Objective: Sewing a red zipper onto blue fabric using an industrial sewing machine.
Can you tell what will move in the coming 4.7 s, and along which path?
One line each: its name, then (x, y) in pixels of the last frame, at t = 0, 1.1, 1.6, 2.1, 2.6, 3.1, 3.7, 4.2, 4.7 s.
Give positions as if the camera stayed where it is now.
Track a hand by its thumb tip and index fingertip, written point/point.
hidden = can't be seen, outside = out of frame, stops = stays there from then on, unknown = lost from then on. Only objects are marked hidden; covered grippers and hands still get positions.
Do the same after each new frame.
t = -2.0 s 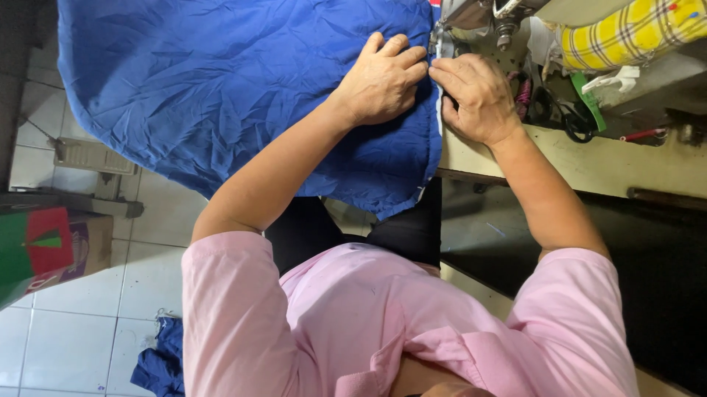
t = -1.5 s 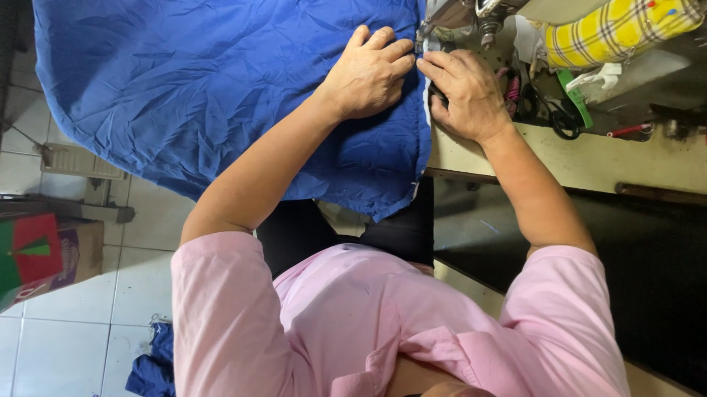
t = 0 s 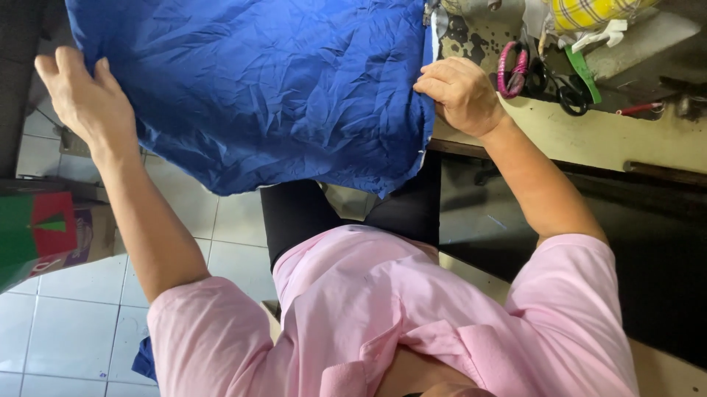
blue padded fabric panel: (265, 86) (255, 96) (253, 96) (252, 96) (250, 86) (248, 60) stops
red zipper: hidden (419, 117) (420, 137) hidden hidden hidden hidden hidden hidden
left hand: (99, 60)/(80, 65) (394, 110)/(412, 82) (408, 94)/(410, 107) (412, 99)/(414, 109) (417, 105)/(419, 85) (419, 102)/(418, 58) (423, 85)/(421, 42) (422, 70)/(419, 31) (422, 60)/(414, 34)
right hand: (414, 86)/(415, 84) (449, 100)/(442, 85) (456, 51)/(424, 39) (450, 63)/(424, 55) (439, 77)/(425, 66) (432, 75)/(422, 65) (440, 74)/(425, 49) (437, 62)/(427, 37) (438, 58)/(426, 30)

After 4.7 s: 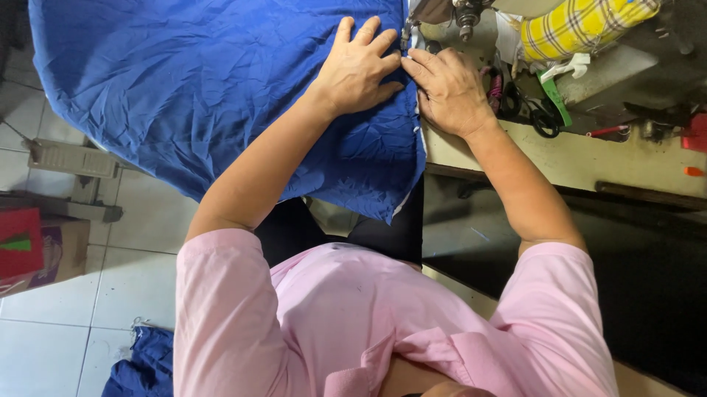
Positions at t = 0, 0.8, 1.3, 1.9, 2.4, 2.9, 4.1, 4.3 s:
blue padded fabric panel: (226, 88) (242, 116) (252, 133) (245, 202) (249, 227) (245, 230) (248, 234) (241, 240)
red zipper: hidden hidden hidden (338, 293) (314, 298) (310, 304) (336, 319) (332, 314)
left hand: (400, 86)/(392, 61) (90, 107)/(38, 96) unknown
right hand: (415, 85)/(403, 58) (430, 172)/(429, 158) (385, 200)/(388, 184) (356, 229)/(350, 208) (351, 253)/(333, 235) (327, 280)/(336, 243) (340, 299)/(348, 292) (350, 291)/(356, 289)

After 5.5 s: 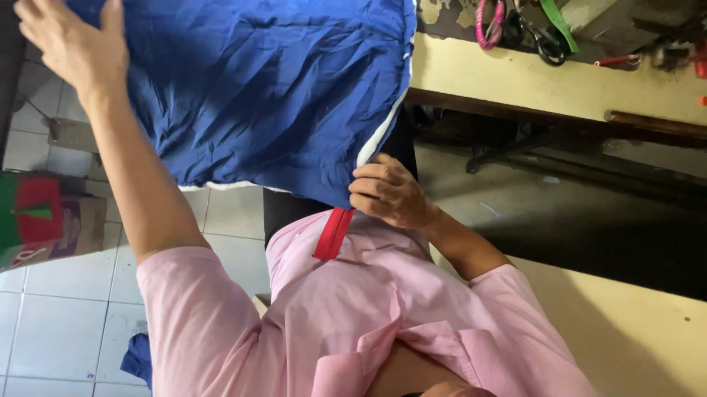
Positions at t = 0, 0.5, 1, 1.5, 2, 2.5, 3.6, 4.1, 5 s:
blue padded fabric panel: (260, 88) (242, 60) (237, 62) (220, 76) (228, 77) (229, 82) (226, 79) (224, 59) (226, 46)
red zipper: (334, 233) (333, 227) (315, 225) (321, 234) (328, 240) (334, 238) (334, 235) (337, 226) (334, 212)
right hand: (357, 193)/(351, 199) (356, 198)/(346, 200) (326, 195)/(320, 196) (338, 195)/(337, 201) (352, 200)/(349, 205) (360, 195)/(355, 204) (357, 196)/(352, 203) (358, 196)/(357, 203) (359, 193)/(361, 188)

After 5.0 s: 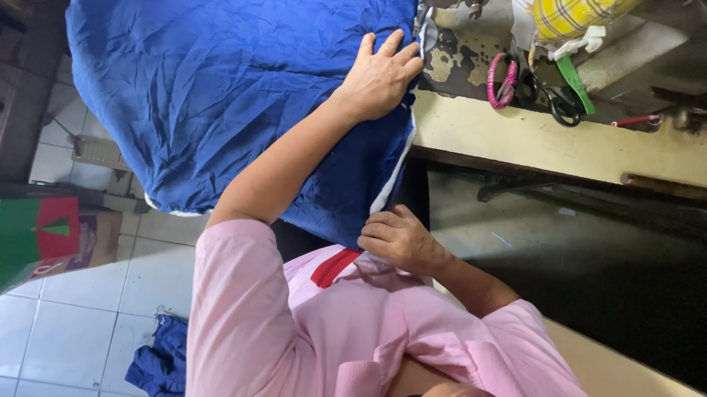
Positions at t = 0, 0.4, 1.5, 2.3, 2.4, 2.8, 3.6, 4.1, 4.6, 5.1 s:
blue padded fabric panel: (237, 101) (236, 97) (247, 89) (245, 92) (244, 95) (249, 97) (245, 83) (244, 79) stops
red zipper: (334, 267) (338, 262) (347, 248) (349, 241) (349, 242) (350, 242) (357, 232) (361, 226) (366, 220) (365, 218)
left hand: (404, 73)/(416, 65) (405, 70)/(411, 65) (410, 64)/(408, 66) (414, 51)/(409, 62) (412, 63)/(408, 74) (411, 84)/(408, 79) (411, 78)/(409, 72) (411, 75)/(415, 51) (413, 66)/(414, 50) (413, 69)/(418, 41)
right hand: (359, 251)/(362, 242) (369, 229)/(367, 237) (377, 212)/(373, 219) (375, 199)/(373, 206) (376, 200)/(374, 206) (381, 199)/(375, 206) (390, 189)/(381, 196) (393, 184)/(384, 189) (397, 177)/(387, 184) (398, 175)/(387, 184)

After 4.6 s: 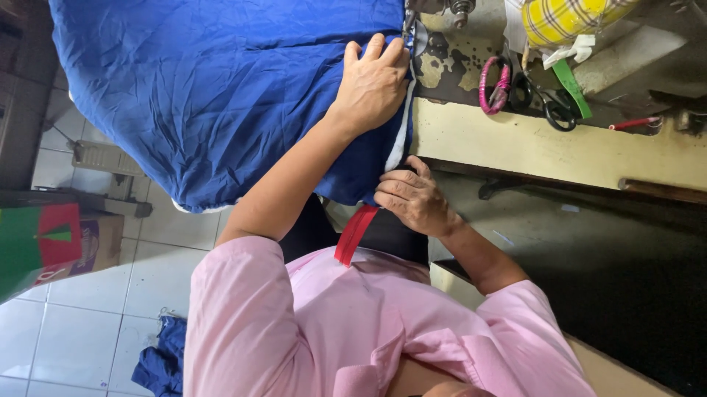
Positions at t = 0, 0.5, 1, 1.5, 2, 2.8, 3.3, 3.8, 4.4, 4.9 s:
blue padded fabric panel: (226, 94) (227, 93) (230, 95) (243, 97) (233, 88) (222, 104) (220, 105) (220, 103) (220, 100) (221, 92)
red zipper: (353, 234) (353, 232) (363, 222) (362, 223) (336, 218) (338, 222) (342, 222) (351, 225) stops
left hand: (400, 74)/(400, 58) (401, 77)/(405, 49) (403, 68)/(410, 49) (234, 86)/(209, 52) (265, 34)/(268, 40) (376, 94)/(379, 91) (373, 97)/(379, 89) (378, 102)/(379, 111) (385, 91)/(389, 92) (387, 93)/(398, 78)
right hand: (384, 190)/(375, 197) (385, 188)/(375, 196) (383, 186)/(375, 190) (380, 186)/(373, 190) (353, 180)/(348, 182) (357, 181)/(349, 184) (364, 181)/(354, 185) stops

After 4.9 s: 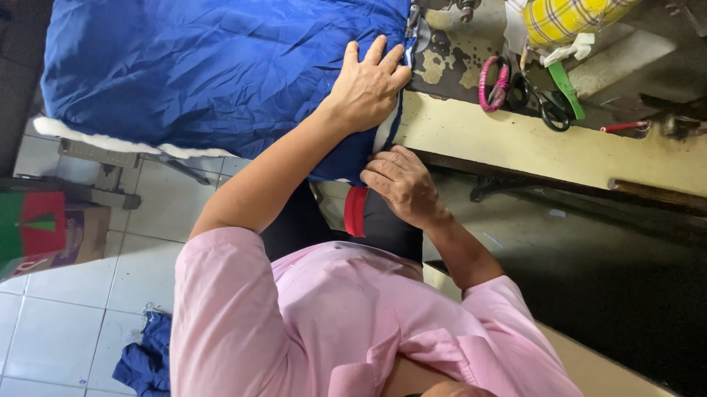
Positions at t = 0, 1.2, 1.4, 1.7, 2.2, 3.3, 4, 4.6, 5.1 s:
blue padded fabric panel: (226, 75) (227, 68) (226, 66) (227, 66) (232, 65) (231, 62) (235, 65) (248, 76) (233, 91)
red zipper: (356, 211) (362, 198) (364, 196) (366, 195) (372, 192) (378, 174) (381, 169) (374, 164) (374, 170)
left hand: (391, 86)/(402, 72) (396, 74)/(407, 47) (397, 69)/(407, 47) (401, 66)/(411, 40) (397, 66)/(406, 49) (398, 65)/(400, 62) (368, 73)/(367, 53) unknown
right hand: (370, 171)/(362, 175) (379, 158)/(371, 163) (380, 159)/(373, 161) (383, 158)/(376, 157) (389, 153)/(380, 156) (391, 134)/(386, 137) (396, 126)/(387, 130) (394, 125)/(384, 131) (391, 138)/(386, 132)

